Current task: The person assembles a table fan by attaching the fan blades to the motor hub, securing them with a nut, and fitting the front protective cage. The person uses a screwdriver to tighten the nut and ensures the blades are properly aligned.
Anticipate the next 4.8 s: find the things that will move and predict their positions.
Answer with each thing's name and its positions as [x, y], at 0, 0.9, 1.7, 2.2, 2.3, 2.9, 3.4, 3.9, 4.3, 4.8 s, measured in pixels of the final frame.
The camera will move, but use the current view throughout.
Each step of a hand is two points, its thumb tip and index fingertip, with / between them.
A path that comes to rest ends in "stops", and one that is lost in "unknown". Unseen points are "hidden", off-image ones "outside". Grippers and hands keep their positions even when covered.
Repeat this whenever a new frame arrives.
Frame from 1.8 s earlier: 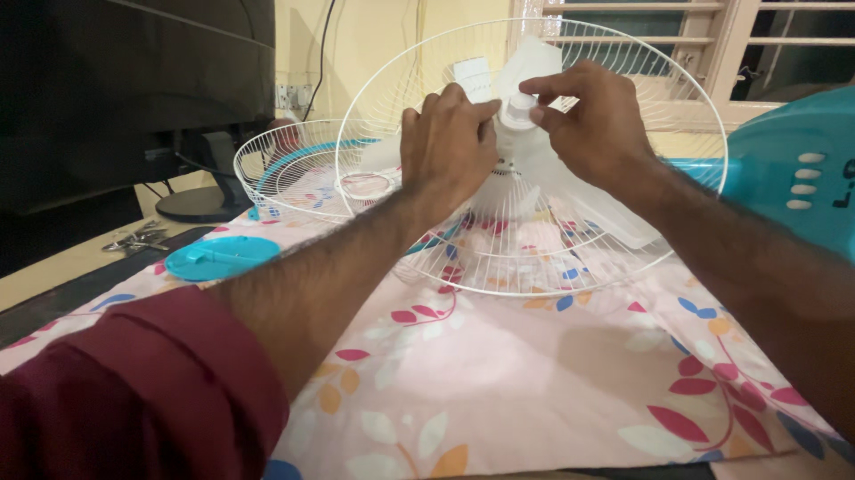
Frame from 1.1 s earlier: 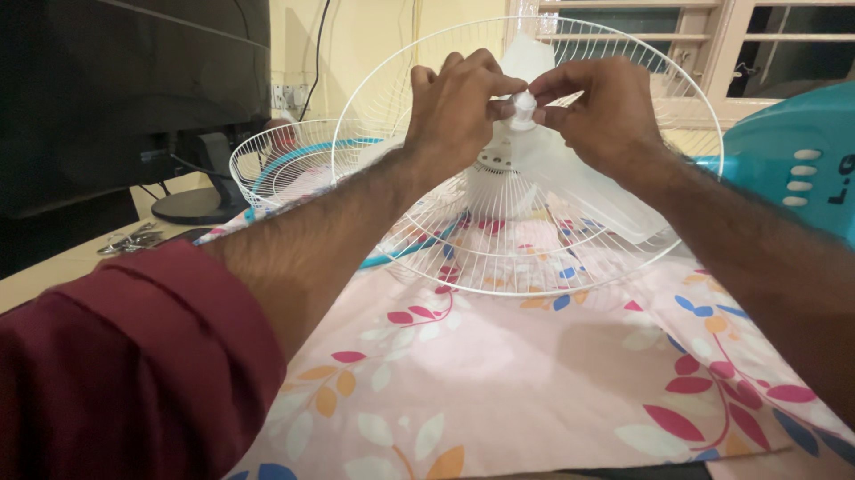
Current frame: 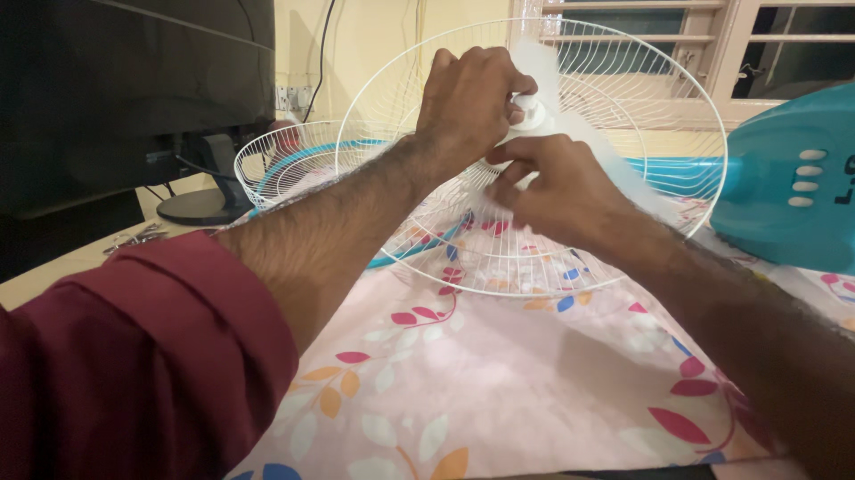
left hand: [515, 112]/[529, 91] [509, 105]/[521, 89] [514, 110]/[525, 92] [506, 115]/[528, 97] [510, 116]/[529, 98] [537, 118]/[505, 95] [524, 123]/[512, 95] [528, 116]/[511, 92] [537, 121]/[499, 102] [525, 121]/[507, 89]
right hand: [510, 183]/[506, 170] [483, 205]/[492, 179] [503, 188]/[516, 182] [558, 108]/[570, 91] [571, 113]/[581, 103] [518, 163]/[527, 167] [581, 144]/[594, 121] [566, 176]/[584, 181] [476, 204]/[483, 191] [603, 141]/[615, 122]

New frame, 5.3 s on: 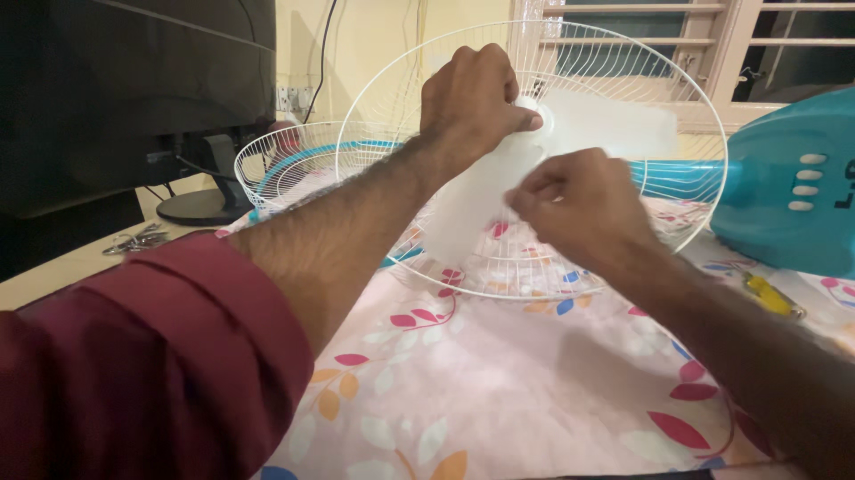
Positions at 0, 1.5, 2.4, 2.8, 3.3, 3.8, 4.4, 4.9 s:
translucent white three-blade fan propeller: [526, 143] [539, 142] [528, 139] [539, 140] [519, 150] [522, 125] [522, 141] [523, 143]
left hand: [537, 122]/[503, 97] [547, 117]/[498, 87] [507, 120]/[521, 96] [526, 126]/[493, 97] [516, 139]/[488, 101] [503, 133]/[497, 113] [493, 144]/[499, 88] [496, 146]/[499, 92]
right hand: [510, 200]/[523, 196] [438, 228]/[447, 191] [575, 197]/[589, 190] [442, 208]/[454, 183] [521, 123]/[543, 100] [508, 137]/[546, 95] [508, 164]/[545, 105] [518, 173]/[546, 107]

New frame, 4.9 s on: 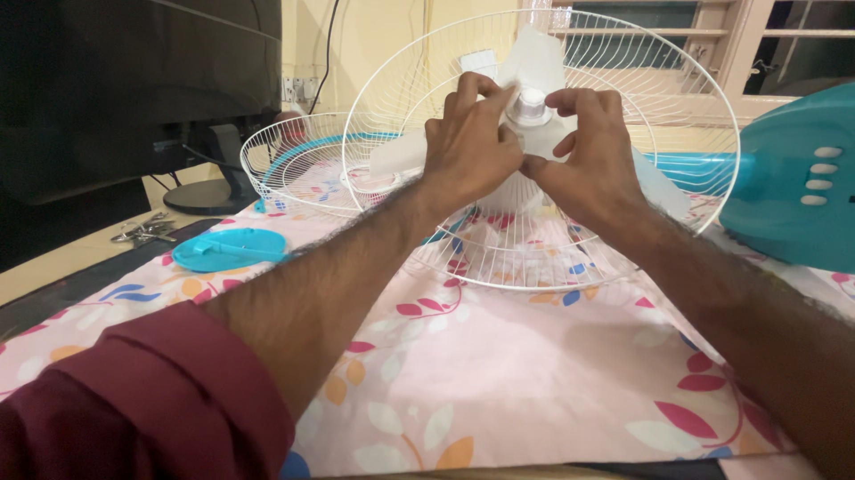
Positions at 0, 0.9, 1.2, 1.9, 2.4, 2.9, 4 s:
translucent white three-blade fan propeller: [533, 136] [528, 140] [524, 133] [511, 129] [520, 134] stops
left hand: [505, 139]/[509, 83] [514, 128]/[505, 105] [524, 136]/[454, 103] [509, 182]/[452, 116] [445, 128]/[411, 58] [448, 112]/[426, 101] [552, 207]/[482, 172]
right hand: [527, 166]/[556, 99] [544, 116]/[544, 93] [525, 114]/[547, 93] [514, 114]/[529, 95] [516, 116]/[520, 94] [517, 122]/[520, 97] [572, 102]/[563, 67]

